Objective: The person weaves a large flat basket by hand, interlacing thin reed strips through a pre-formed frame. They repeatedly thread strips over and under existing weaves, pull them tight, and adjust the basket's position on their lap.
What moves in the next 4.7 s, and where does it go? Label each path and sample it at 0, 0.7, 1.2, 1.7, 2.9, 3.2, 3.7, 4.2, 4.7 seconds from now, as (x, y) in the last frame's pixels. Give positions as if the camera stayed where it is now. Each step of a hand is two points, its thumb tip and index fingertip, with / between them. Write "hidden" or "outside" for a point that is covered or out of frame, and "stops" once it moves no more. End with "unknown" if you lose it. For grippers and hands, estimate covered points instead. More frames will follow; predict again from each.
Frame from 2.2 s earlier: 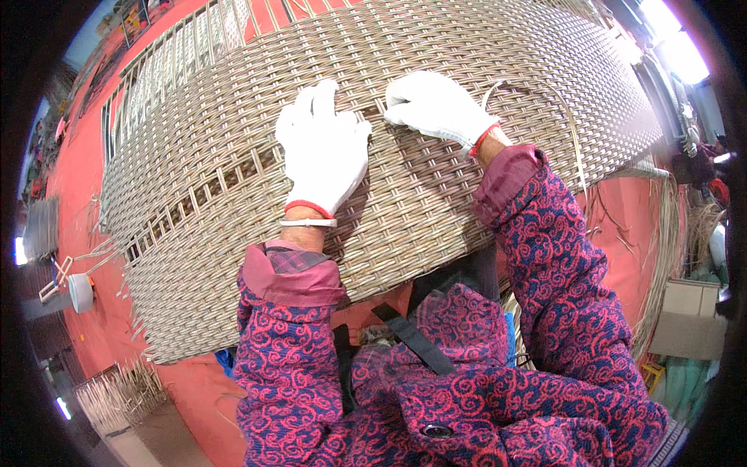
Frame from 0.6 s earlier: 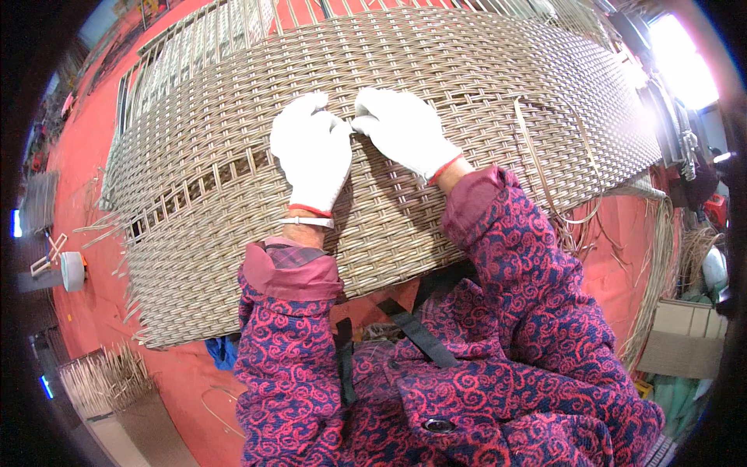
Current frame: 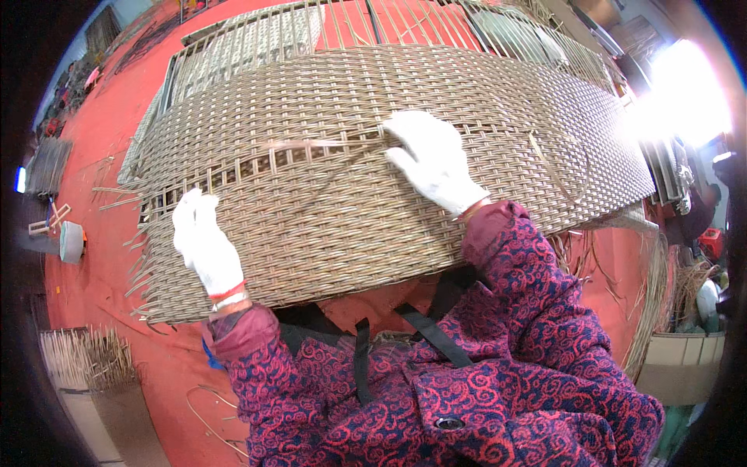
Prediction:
thin tan weaving strip: (338, 175) (375, 131) (385, 145) (385, 144) (339, 155) (334, 154) (292, 157) (306, 157) (299, 158)
left hand: (217, 194)/(209, 188) (350, 158)/(349, 149) (362, 152)/(350, 146) (359, 145)/(348, 146) (328, 155)/(318, 150) (324, 153)/(316, 151) (277, 158)/(271, 149) (295, 167)/(289, 160) (292, 160)/(287, 157)
right hand: (381, 156)/(385, 127) (401, 147)/(412, 153) (401, 144)/(409, 149) (400, 146)/(405, 148) (342, 153)/(352, 154) (340, 153)/(352, 152) (311, 166)/(305, 147) (314, 157)/(319, 151) (302, 160)/(302, 146)

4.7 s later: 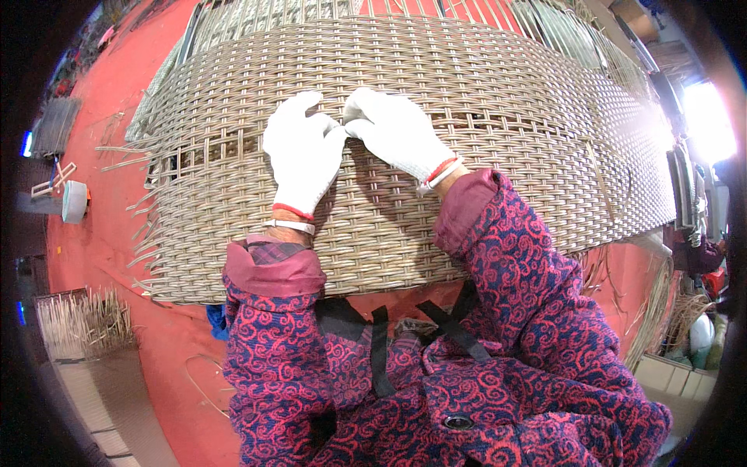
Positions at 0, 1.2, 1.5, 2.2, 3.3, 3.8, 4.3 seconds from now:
thin tan weaving strip: (343, 126) (310, 144) (318, 141) (483, 125) (451, 117) (386, 130) (324, 127)
left hand: (334, 127)/(329, 123) (304, 175)/(292, 149) (287, 167)/(289, 144) (261, 152)/(265, 146) (287, 142)/(288, 133) (213, 150)/(220, 151) (97, 223)/(108, 223)
right hand: (348, 129)/(348, 113) (166, 252)/(164, 231) (210, 338)/(206, 316) (600, 147)/(597, 143) (622, 144)/(619, 133) (472, 197)/(484, 165) (469, 193)/(480, 163)

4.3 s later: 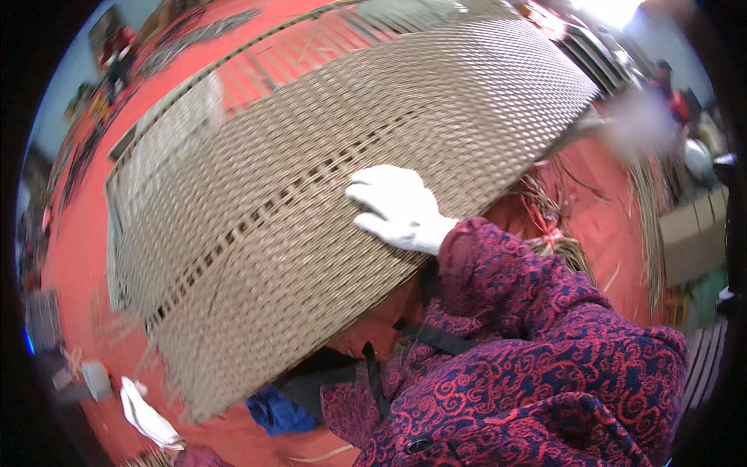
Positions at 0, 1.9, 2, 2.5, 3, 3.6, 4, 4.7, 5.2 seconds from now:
thin tan weaving strip: (245, 228) (225, 266) (228, 245) (227, 164) (216, 173) (198, 219) (222, 184) (213, 174) (208, 178)
left hand: (122, 379)/(130, 376) (328, 291)/(315, 279) (311, 313)/(304, 298) (220, 263)/(214, 254) (230, 247)/(224, 248) (189, 287)/(182, 282) (196, 274)/(191, 267) (212, 263)/(207, 261) (182, 278)/(178, 280)
right hand: (356, 222)/(351, 193) (236, 265)/(241, 260) (240, 247)/(247, 244) (248, 229)/(256, 223) (242, 243)/(250, 234) (203, 277)/(194, 271) (218, 254)/(218, 246) (220, 264)/(216, 256) (204, 267)/(191, 240)

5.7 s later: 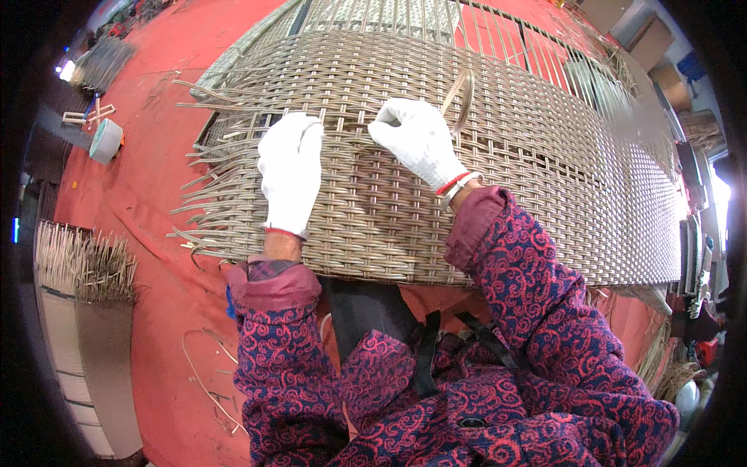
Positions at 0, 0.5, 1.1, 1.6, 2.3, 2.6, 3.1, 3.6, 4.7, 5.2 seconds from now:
thin tan weaving strip: (462, 79) (445, 88) (479, 112) (489, 115) (314, 126) (275, 120) (305, 127) (303, 125) (306, 132) (404, 110)
left hand: (318, 130)/(313, 123) (337, 132)/(328, 131) (247, 133)/(239, 127) (297, 124)/(290, 122) (251, 121)/(242, 116) (216, 127)/(207, 119) (256, 123)/(256, 123) (274, 128)/(270, 133) (101, 125)/(107, 119) (218, 196)/(206, 169)
right hand: (368, 130)/(376, 130) (357, 132)/(363, 131) (303, 134)/(296, 120) (322, 129)/(332, 127) (328, 128)/(332, 103) (286, 133)/(280, 111) (290, 124)/(305, 123) (284, 122)/(297, 123) (354, 217)/(353, 191) (375, 241)/(365, 186)

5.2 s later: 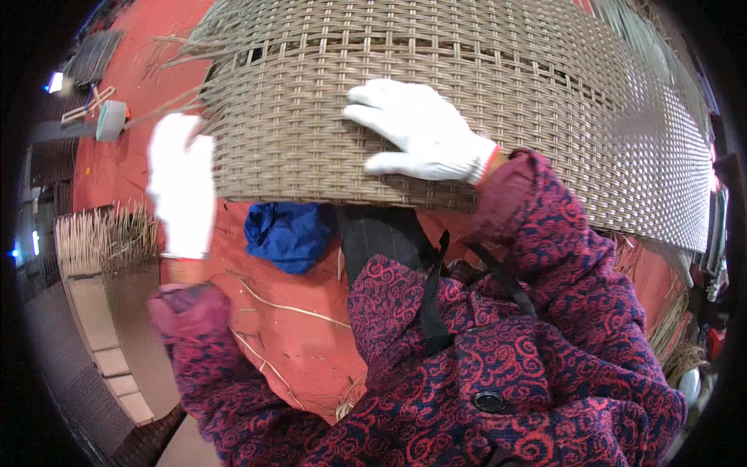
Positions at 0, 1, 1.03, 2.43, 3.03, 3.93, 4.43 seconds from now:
left hand: (204, 142)/(189, 119) (410, 212)/(418, 173) (413, 211)/(422, 173) (397, 200)/(405, 177) (412, 209)/(423, 193) (343, 215)/(339, 191) (345, 203)/(346, 189)
right hand: (367, 164)/(353, 107) (519, 229)/(529, 189) (511, 227)/(517, 195) (423, 208)/(433, 203) (475, 210)/(465, 192) (515, 203)/(511, 166) (379, 205)/(383, 197)

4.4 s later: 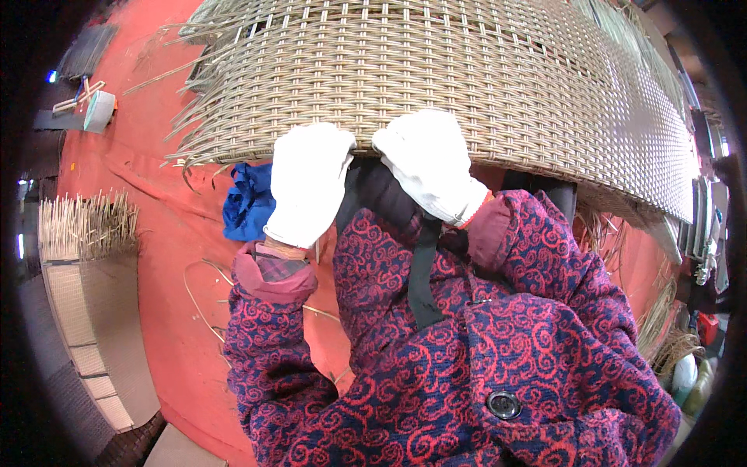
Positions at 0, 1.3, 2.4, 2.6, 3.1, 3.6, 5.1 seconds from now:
left hand: (346, 158)/(348, 142) (262, 169)/(257, 144) (262, 179)/(263, 155) (226, 184)/(215, 160) (233, 170)/(230, 159) (254, 165)/(247, 122) (342, 164)/(354, 127)
right hand: (382, 156)/(385, 148) (324, 160)/(313, 144) (304, 165)/(293, 148) (291, 164)/(272, 142) (253, 167)/(251, 159) (305, 158)/(283, 125) (394, 151)/(393, 142)

